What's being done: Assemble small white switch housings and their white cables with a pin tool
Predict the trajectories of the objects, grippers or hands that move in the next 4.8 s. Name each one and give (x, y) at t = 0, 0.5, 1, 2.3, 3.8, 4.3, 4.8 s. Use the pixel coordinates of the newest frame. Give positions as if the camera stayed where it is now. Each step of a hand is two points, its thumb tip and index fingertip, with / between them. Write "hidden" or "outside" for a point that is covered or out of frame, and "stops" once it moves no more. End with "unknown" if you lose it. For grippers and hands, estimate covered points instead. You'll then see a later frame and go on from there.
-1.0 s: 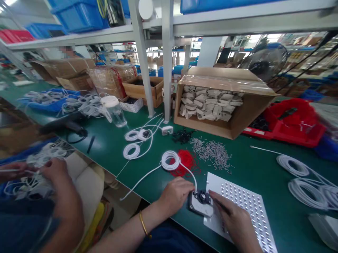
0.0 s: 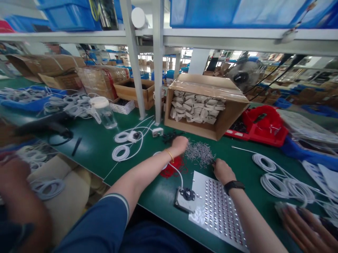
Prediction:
white switch housing with coiled cable: (186, 200) (186, 200) (186, 200) (186, 197) hidden (320, 209) (320, 209)
black pin tool: (214, 163) (214, 157) hidden (191, 210) hidden (314, 224) (199, 197)
left hand: (191, 145)/(189, 142) (177, 163)/(180, 161) (176, 206)/(179, 207) (157, 156)/(155, 154) (216, 172)/(229, 155) (149, 149)/(149, 151) (193, 182)/(194, 183)

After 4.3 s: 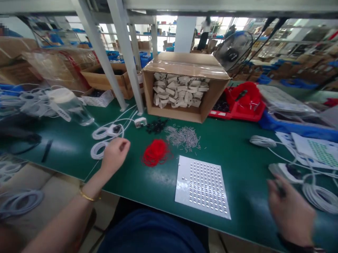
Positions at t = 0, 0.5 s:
black pin tool: (279, 187) (184, 180)
left hand: (128, 143)/(128, 145) (178, 168)/(180, 168)
right hand: (253, 188)/(251, 178) (187, 179)/(183, 177)

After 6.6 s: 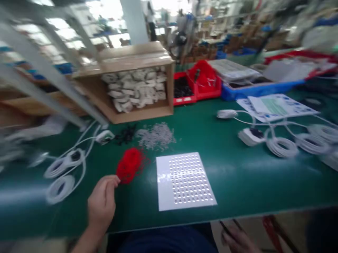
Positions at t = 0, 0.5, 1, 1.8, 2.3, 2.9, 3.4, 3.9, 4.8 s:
white switch housing with coiled cable: (74, 157) (51, 166) outside (70, 202) (107, 213) (114, 213) (119, 208) (119, 207) (122, 205)
black pin tool: hidden hidden (138, 193) (92, 208) (131, 202) (133, 194) (146, 156) (135, 139) (213, 140)
left hand: (113, 183)/(116, 187) (68, 155)/(68, 163) outside (37, 201)/(57, 185) (127, 220)/(113, 193) (131, 213)/(121, 193) (133, 214)/(129, 190) (133, 213)/(128, 190) (133, 207)/(125, 188)

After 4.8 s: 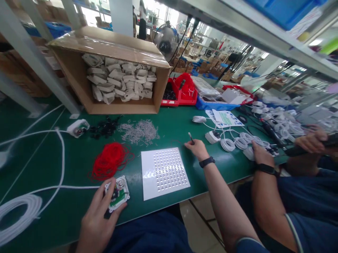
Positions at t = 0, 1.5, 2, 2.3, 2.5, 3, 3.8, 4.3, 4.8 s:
white switch housing with coiled cable: (117, 193) (107, 190) (107, 197) (107, 197) (111, 200) (114, 200) (114, 197) (115, 196) (117, 196)
black pin tool: (191, 138) (95, 215) (116, 177) (119, 173) (116, 172) (116, 173) (126, 183) (132, 185) (133, 186)
thin red rubber ring: hidden (80, 236) (107, 198) (108, 197) (111, 200) (114, 200) (114, 197) (115, 196) (117, 196)
left hand: (120, 199)/(116, 179) (115, 202)/(112, 177) (118, 211)/(109, 181) (118, 213)/(109, 184) (120, 216)/(111, 185) (125, 219)/(104, 180) (117, 215)/(103, 189) (105, 192)/(111, 183) (107, 191)/(112, 185)
right hand: (186, 144)/(188, 147) (98, 219)/(98, 223) (111, 185)/(114, 187) (116, 180)/(117, 183) (111, 182)/(113, 185) (109, 184)/(109, 186) (118, 194)/(119, 195) (122, 193)/(122, 194) unknown

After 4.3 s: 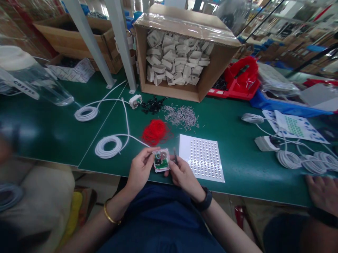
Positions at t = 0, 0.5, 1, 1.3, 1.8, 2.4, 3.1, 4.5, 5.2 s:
white switch housing with coiled cable: (162, 160) (163, 161) (165, 158) (167, 159) (168, 160) (169, 158) (168, 158) (177, 162) (178, 168)
black pin tool: (175, 157) (176, 159) (177, 160) (178, 160) (169, 94) (192, 134) hidden (229, 157) (216, 145)
thin red rubber ring: (162, 160) (163, 161) (165, 158) (167, 159) (168, 160) (169, 158) hidden hidden hidden
left hand: (157, 154)/(160, 150) (157, 154)/(159, 151) (160, 166)/(158, 145) (162, 167)/(161, 146) (159, 168)/(163, 149) (164, 167)/(166, 146) (165, 167)/(166, 146) (179, 174)/(179, 152) (180, 184)/(185, 162)

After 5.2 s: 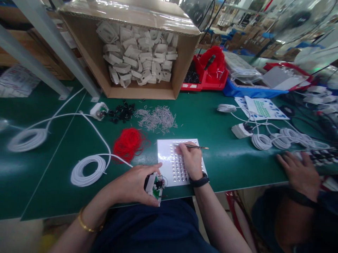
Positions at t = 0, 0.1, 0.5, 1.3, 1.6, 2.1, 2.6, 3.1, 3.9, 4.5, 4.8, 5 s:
white switch housing with coiled cable: (155, 186) (155, 186) (154, 186) (151, 174) (147, 173) stops
black pin tool: (194, 146) (194, 147) (194, 146) (197, 148) (196, 160) (178, 175) stops
left hand: (156, 207)/(163, 174) (156, 207)/(163, 173) (157, 207)/(164, 173) (156, 184)/(146, 161) (155, 184)/(144, 162) (154, 189)/(143, 164) stops
right hand: (180, 142)/(180, 146) (180, 143)/(180, 146) (180, 143)/(180, 146) (185, 144)/(188, 146) (188, 157)/(187, 157) (163, 175)/(166, 173) (161, 175)/(163, 174) (161, 176)/(163, 174) stops

